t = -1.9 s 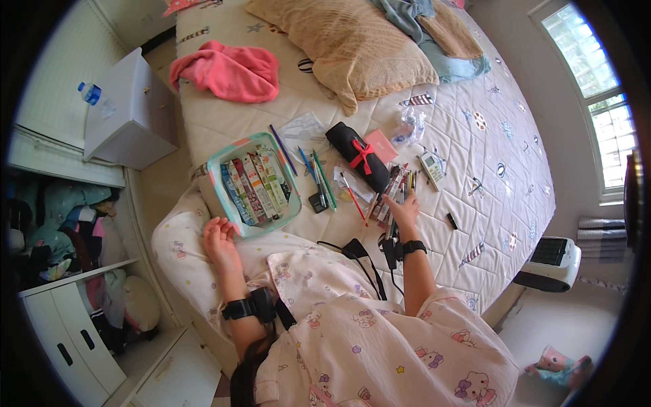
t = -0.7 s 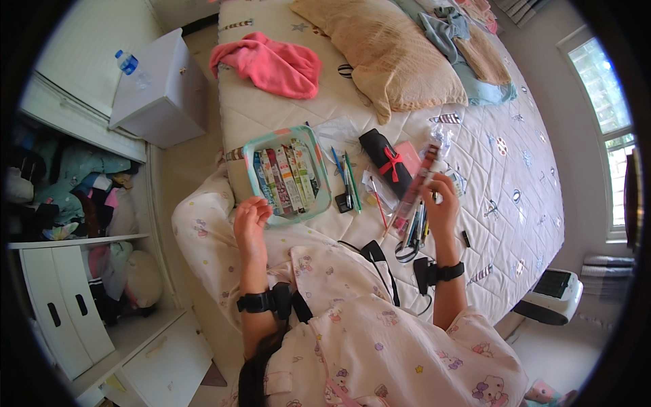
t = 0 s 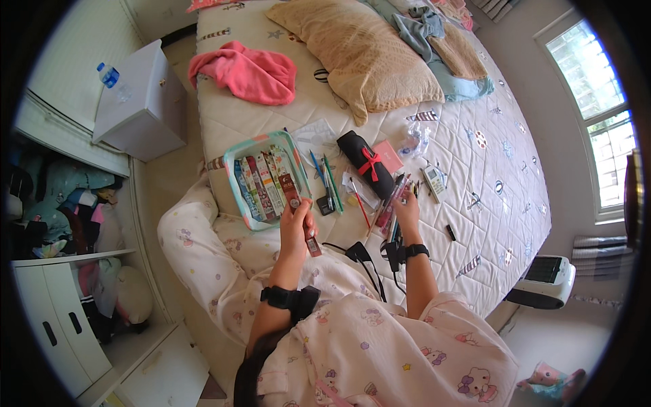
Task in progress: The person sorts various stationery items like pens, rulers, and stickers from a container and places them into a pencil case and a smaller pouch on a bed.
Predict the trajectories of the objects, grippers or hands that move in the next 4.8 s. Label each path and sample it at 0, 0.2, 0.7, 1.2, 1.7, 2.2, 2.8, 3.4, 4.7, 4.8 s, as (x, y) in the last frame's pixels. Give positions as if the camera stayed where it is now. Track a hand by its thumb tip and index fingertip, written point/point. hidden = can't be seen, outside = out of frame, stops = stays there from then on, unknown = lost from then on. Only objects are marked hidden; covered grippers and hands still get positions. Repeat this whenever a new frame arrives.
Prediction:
brown pen refill packet: (299, 214) (298, 216) (270, 217) (274, 214) (241, 229) (239, 232) (242, 235) (234, 238) (283, 176) (283, 177)
pink pen refill packet: (392, 206) (393, 204) (410, 187) (292, 243) hidden hidden (255, 189) (271, 188) (291, 177) (290, 177)
brown and white barcoded refill packet: hidden hidden (402, 195) (289, 232) (250, 214) (247, 216) (248, 220) (238, 236) (280, 173) (280, 174)
left hand: (305, 202)/(308, 203) (301, 204)/(305, 203) (274, 206)/(278, 202) (267, 209)/(291, 201) (252, 218)/(243, 206) (251, 219)/(244, 209) (247, 218)/(246, 211) (246, 215)/(246, 214) (285, 186)/(281, 185) (285, 185)/(281, 185)
right hand: (395, 200)/(403, 194) (393, 203)/(403, 196) (415, 188)/(416, 191) (312, 226)/(298, 222) (278, 226)/(273, 212) (270, 239)/(270, 227) (271, 224)/(272, 220) (278, 216)/(273, 228) (313, 196)/(306, 183) (313, 196)/(306, 184)

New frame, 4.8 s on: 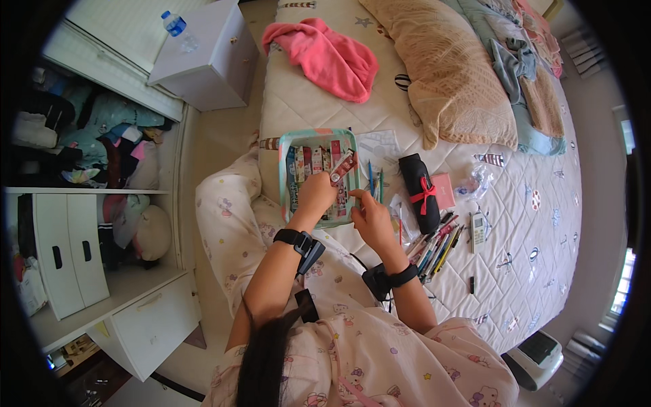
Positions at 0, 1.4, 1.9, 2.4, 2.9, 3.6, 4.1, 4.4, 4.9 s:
brown pen refill packet: (334, 178) (280, 186) (289, 192) (290, 194) (292, 193) (290, 194) (325, 209) (320, 202) (327, 204)
pink pen refill packet: (341, 185) (338, 174) (340, 172) (337, 173) (344, 171) (343, 171) hidden hidden hidden
left hand: (333, 188)/(329, 185) (288, 194)/(276, 180) (296, 203)/(283, 186) (298, 202)/(288, 190) (298, 203)/(289, 195) (298, 203)/(289, 195) (319, 215)/(321, 209) (322, 212)/(323, 208) (325, 218)/(322, 215)
right hand: (357, 212)/(355, 197) (330, 204)/(335, 199) (328, 195)/(337, 194) (326, 197)/(338, 198) (328, 202)/(341, 197) (346, 206)/(348, 202) (351, 203)/(346, 203) (354, 199)/(353, 198) (342, 202)/(338, 200)

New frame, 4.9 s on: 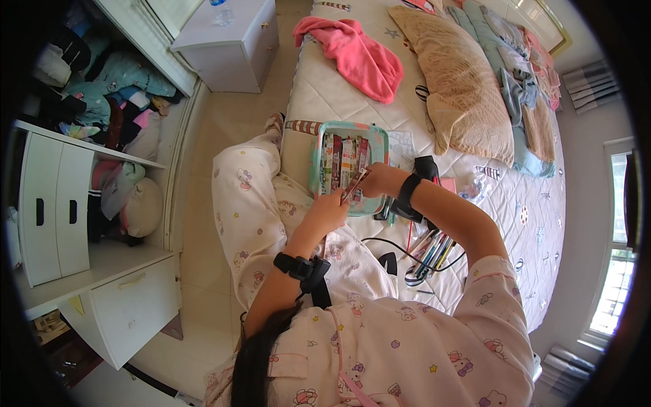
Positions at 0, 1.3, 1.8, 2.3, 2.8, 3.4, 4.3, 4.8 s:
brown pen refill packet: (350, 189) (344, 188) (343, 187) (343, 187) (343, 189) (343, 188) (277, 182) (282, 181)
left hand: (348, 202)/(343, 200) (344, 200)/(342, 197) (344, 200)/(342, 198) (344, 199)/(343, 197) (345, 201)/(343, 199) (345, 201)/(344, 200) (292, 176)/(297, 179) (295, 175)/(301, 179)
right hand: (365, 189)/(359, 187) (355, 182)/(352, 181) (350, 185)/(348, 183) (361, 189)/(360, 188) (367, 199)/(366, 196) (369, 202)/(370, 200) (356, 180)/(356, 180) (338, 173)/(341, 176)

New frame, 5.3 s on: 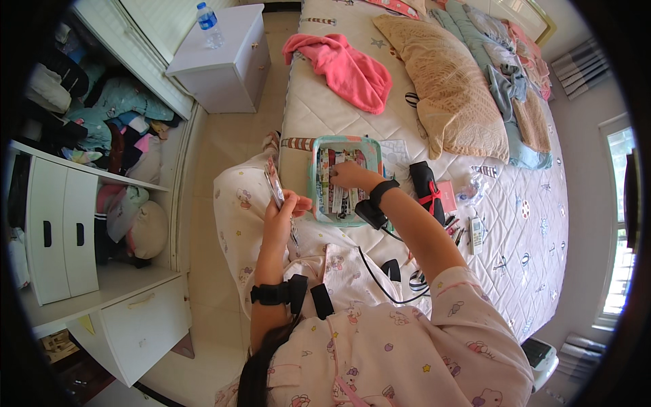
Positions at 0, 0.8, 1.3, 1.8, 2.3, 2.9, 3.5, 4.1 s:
brown pen refill packet: (280, 200) (284, 195) (302, 196) (317, 197) stops
left hand: (291, 194)/(298, 198) (298, 196)/(301, 199) (313, 204)/(300, 201) (314, 211)/(306, 205) (314, 211)/(306, 205) (314, 208)/(306, 204) (315, 203)/(305, 200) (317, 203)/(306, 200)
right hand: (332, 181)/(335, 180) (329, 173)/(333, 176) (329, 171)/(333, 166) (313, 192)/(318, 181) (321, 186)/(321, 176) (350, 197)/(353, 188) (349, 217)/(336, 221) (357, 216)/(356, 215)

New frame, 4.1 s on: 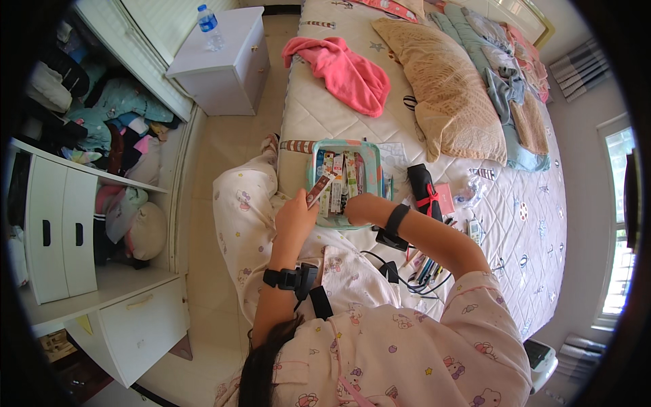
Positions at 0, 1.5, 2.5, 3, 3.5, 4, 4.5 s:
brown pen refill packet: (314, 195) (308, 189) (307, 189) (308, 189) (306, 186) (287, 196) (292, 207)
clear refill packet with black label: hidden hidden hidden hidden (347, 190) (342, 190) (295, 192)
left hand: (317, 204)/(306, 201) (311, 197)/(302, 195) (310, 197)/(302, 195) (311, 197)/(303, 196) (311, 191)/(307, 194) (295, 189)/(300, 185) (302, 186)/(305, 177)
right hand: (357, 218)/(355, 216) (338, 169)/(343, 161) (342, 214)/(336, 176) (348, 209)/(336, 178) (345, 201)/(344, 178) (341, 198)/(338, 180) (320, 214)/(324, 211)

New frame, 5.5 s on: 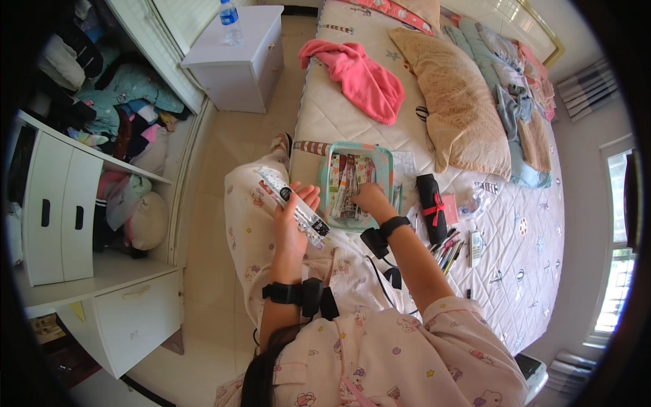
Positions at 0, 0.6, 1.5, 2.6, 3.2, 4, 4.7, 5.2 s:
brown pen refill packet: (291, 212) (296, 210) (307, 213) (292, 212) (294, 203) (287, 214) (292, 217) (304, 217)
brown and white barcoded refill packet: hidden hidden hidden hidden hidden (286, 208) (295, 213) (305, 213)
clear refill packet with black label: (295, 205) (305, 199) (314, 200) (302, 203) (298, 200) hidden hidden hidden
clear refill packet with black dotted end: (351, 193) (348, 192) (322, 200) (350, 196) (335, 215) (337, 205) (340, 230) (341, 205)
left hand: (294, 194)/(299, 184) (300, 194)/(306, 184) (313, 196)/(316, 186) (300, 199)/(299, 187) (313, 203)/(309, 200) (297, 204)/(303, 213) (308, 209)/(305, 219) (321, 214)/(323, 199)
right hand: (353, 198)/(361, 201) (346, 198)/(351, 190) (338, 222)/(340, 208) (352, 218)/(349, 226) (356, 236)/(352, 223) (372, 211)/(372, 207) (360, 242)/(355, 227) (350, 223)/(350, 221)

